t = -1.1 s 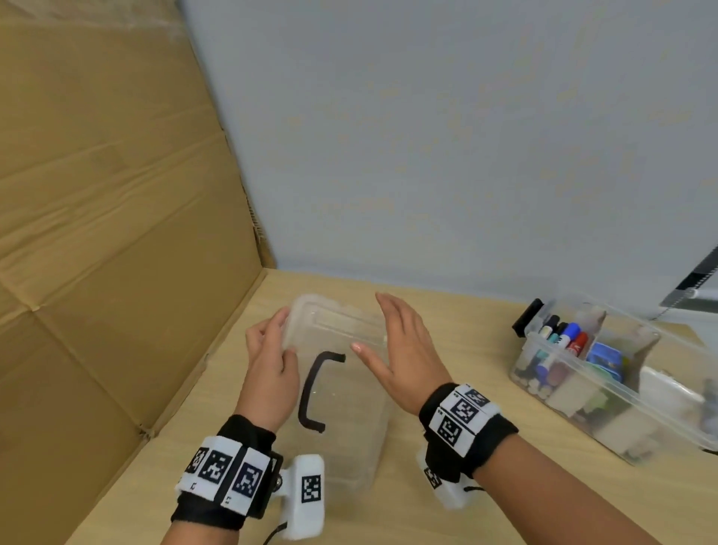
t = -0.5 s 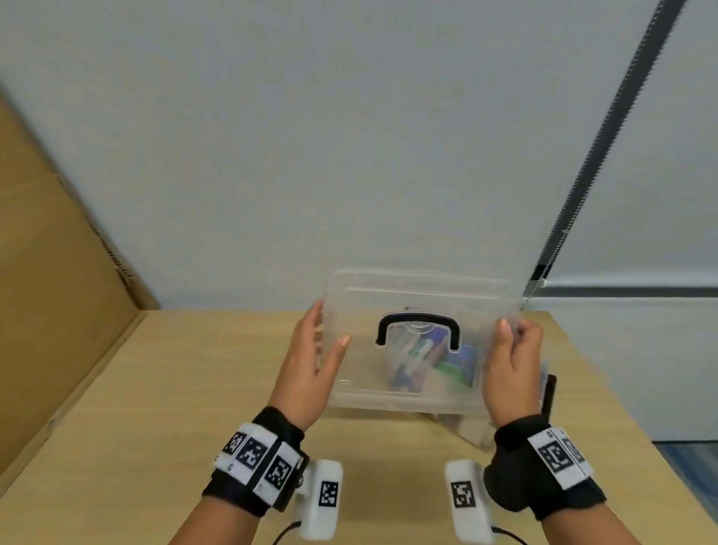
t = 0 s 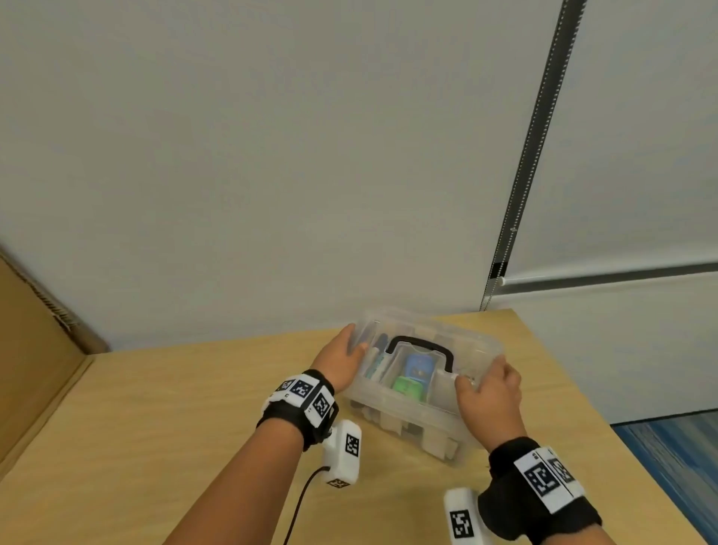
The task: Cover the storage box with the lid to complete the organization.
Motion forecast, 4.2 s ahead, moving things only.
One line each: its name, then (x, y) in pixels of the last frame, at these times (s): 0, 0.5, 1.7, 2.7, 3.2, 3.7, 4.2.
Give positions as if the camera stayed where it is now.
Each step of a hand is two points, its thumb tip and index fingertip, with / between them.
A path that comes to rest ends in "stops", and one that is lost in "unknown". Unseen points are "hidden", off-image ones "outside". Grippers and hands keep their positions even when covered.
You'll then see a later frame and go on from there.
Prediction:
clear plastic lid with black handle: (422, 366) (381, 368) (381, 365) (382, 363) (378, 362) stops
clear storage box with markers and stationery: (416, 399) (381, 398) stops
left hand: (365, 342)/(354, 323) (323, 362)/(307, 342) (363, 382)/(311, 333) (355, 365)/(316, 333) (354, 364)/(311, 336) (355, 360)/(313, 338) (316, 389)/(293, 371)
right hand: (461, 378)/(499, 356) (445, 346)/(444, 323) (400, 355)/(441, 325) (395, 351)/(454, 342) (398, 347)/(448, 335) (407, 344)/(444, 324) (425, 348)/(444, 326)

